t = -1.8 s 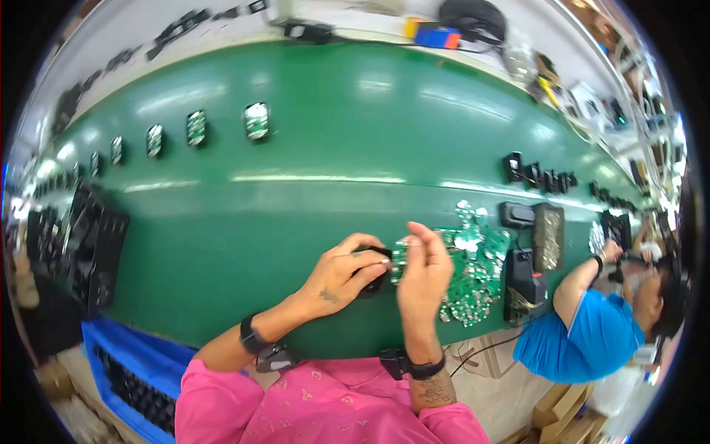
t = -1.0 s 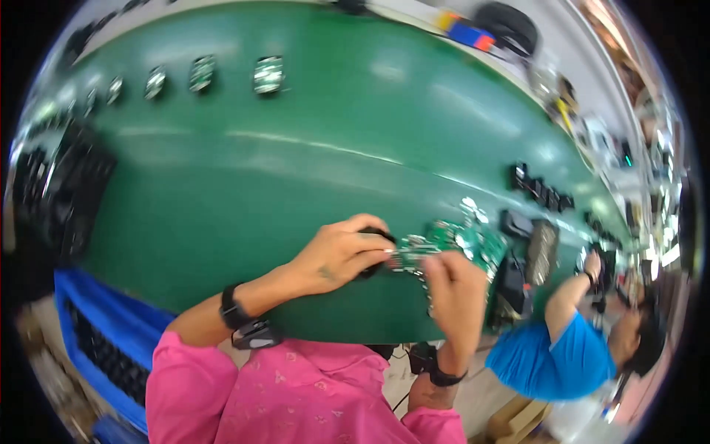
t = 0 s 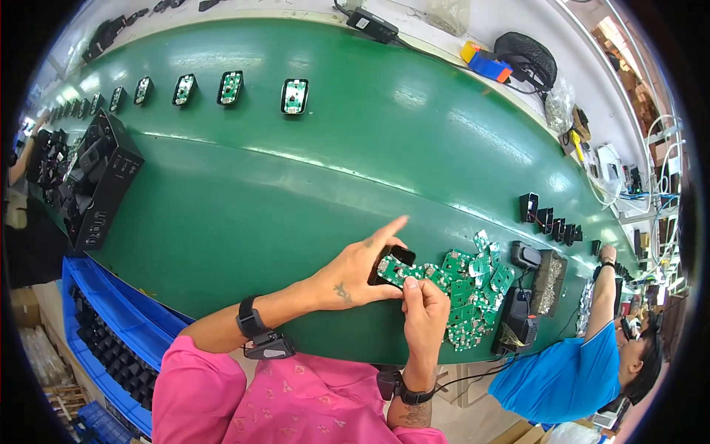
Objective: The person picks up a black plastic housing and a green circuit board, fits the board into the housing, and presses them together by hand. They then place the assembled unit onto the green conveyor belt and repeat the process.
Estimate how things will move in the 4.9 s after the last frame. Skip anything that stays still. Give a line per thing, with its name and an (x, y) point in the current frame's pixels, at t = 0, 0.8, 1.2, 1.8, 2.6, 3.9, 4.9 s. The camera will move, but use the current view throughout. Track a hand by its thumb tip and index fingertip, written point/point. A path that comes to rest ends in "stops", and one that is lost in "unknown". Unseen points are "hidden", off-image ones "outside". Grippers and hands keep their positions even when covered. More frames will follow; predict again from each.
black plastic housing: (392, 264) (389, 262) (396, 261) (396, 258) (402, 255) (392, 253) (382, 256)
green circuit board: (397, 271) (392, 263) (396, 266) (390, 263) (400, 268) (400, 262) (379, 258)
left hand: (398, 290)/(412, 243) (390, 273)/(411, 245) (392, 271)/(412, 240) (391, 274)/(411, 237) (389, 273)/(418, 241) (383, 275)/(403, 243) (382, 272)/(399, 234)
right hand: (410, 279)/(404, 300) (407, 263)/(408, 270) (409, 268)/(410, 271) (405, 268)/(398, 260) (404, 278)/(406, 275) (398, 277)/(399, 274) (384, 269)/(385, 263)

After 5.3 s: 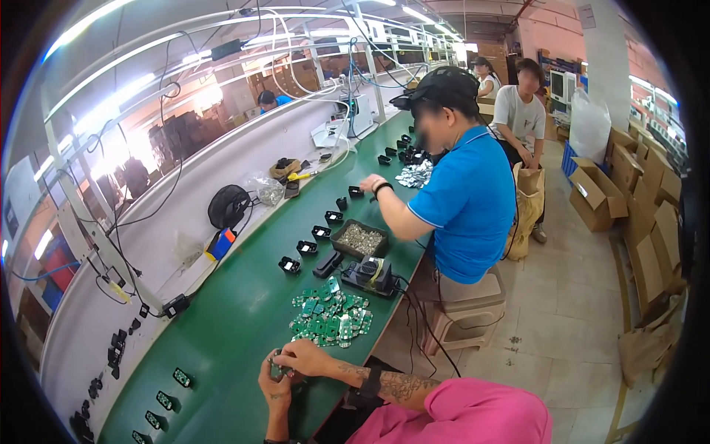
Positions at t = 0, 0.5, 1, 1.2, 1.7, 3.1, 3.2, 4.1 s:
black plastic housing: (277, 364) (263, 373) (259, 362) (262, 366) (264, 368) (261, 372) (261, 373) (198, 371)
green circuit board: (277, 365) (263, 373) (259, 362) (261, 366) (263, 368) (261, 372) (261, 373) (197, 371)
left hand: (288, 370)/(275, 351) (263, 369)/(244, 358) (260, 372)/(249, 361) (260, 371)/(253, 364) (261, 372)/(255, 364) (257, 370)/(257, 367) (258, 373)/(255, 368) (289, 296)/(267, 276)
right hand: (276, 357)/(286, 361) (272, 375)/(274, 374) (260, 357)/(274, 359) (266, 363)/(283, 361) (264, 364)/(253, 355) (267, 378)/(254, 359) (266, 380)/(253, 361) (266, 394)/(266, 389)

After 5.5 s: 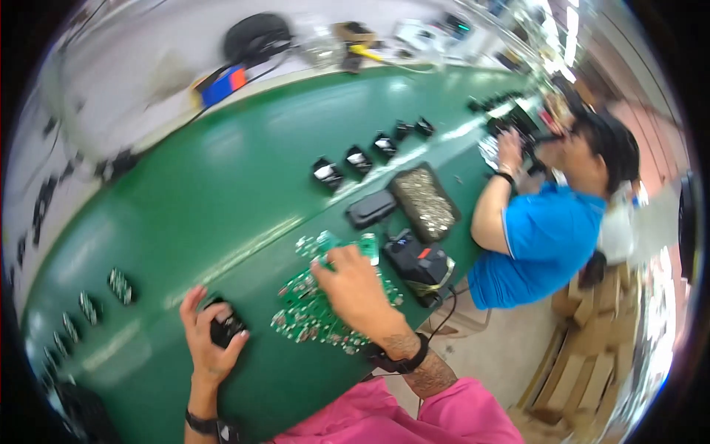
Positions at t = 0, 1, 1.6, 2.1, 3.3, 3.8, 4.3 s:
black plastic housing: (224, 323) (234, 308) (236, 313) (231, 311) (234, 304) (239, 305) (241, 309)
green circuit board: (325, 263) (257, 315) (263, 309) (248, 307) (247, 309) (253, 313) (256, 317)
left hand: (247, 336)/(223, 309) (252, 322)/(246, 312) (252, 323)/(232, 292) (253, 327)/(226, 284) (242, 320)/(231, 284) (249, 325)/(242, 288) (251, 327)/(247, 293)
right hand: (334, 281)/(321, 268) (254, 302)/(259, 296) (266, 298)/(268, 285) (253, 299)/(258, 290) (257, 313)/(262, 313) (266, 316)/(270, 316) (271, 318)/(275, 318)

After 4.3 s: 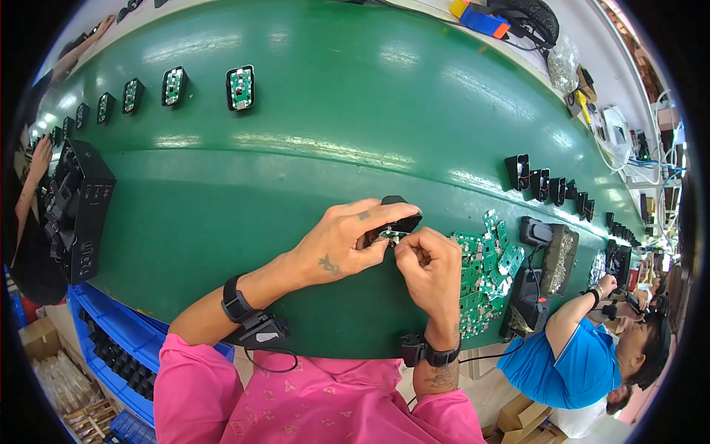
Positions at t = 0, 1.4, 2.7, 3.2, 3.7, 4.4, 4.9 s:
black plastic housing: (395, 219) (365, 218) (385, 222) (382, 225) (367, 208) (370, 212) (361, 214)
green circuit board: (393, 235) (366, 226) (385, 224) (382, 226) (370, 211) (370, 214) (360, 218)
left hand: (379, 241)/(413, 209) (367, 244)/(377, 192) (366, 223)/(389, 185) (378, 217)/(383, 192) (359, 216)/(363, 175) (358, 212)/(372, 177) (350, 215)/(361, 179)
right hand: (403, 247)/(406, 249) (378, 235)/(376, 233) (394, 228)/(395, 234) (389, 229)/(402, 217) (376, 226)/(394, 207) (382, 222)/(374, 223) (376, 228)/(378, 235)

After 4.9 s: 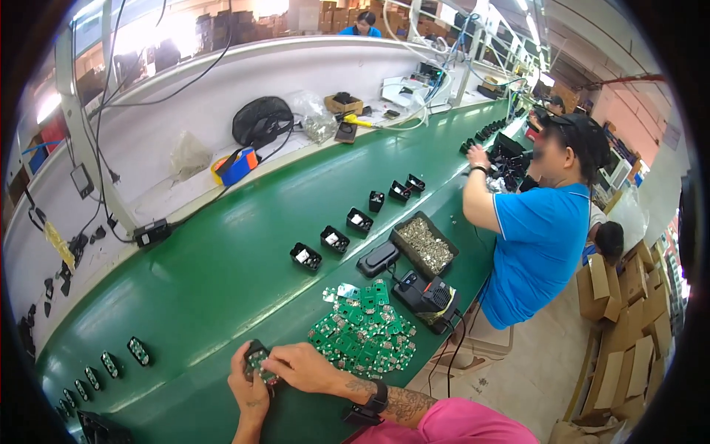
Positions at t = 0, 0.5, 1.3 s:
black plastic housing: (260, 362) (274, 355) (270, 360)
green circuit board: (261, 364) (275, 357) hidden
left hand: (259, 366)/(247, 344) (269, 359)/(261, 340) (262, 364)/(252, 348)
right hand: (266, 363)/(276, 365) (277, 353)/(292, 358) (275, 368)/(264, 340)

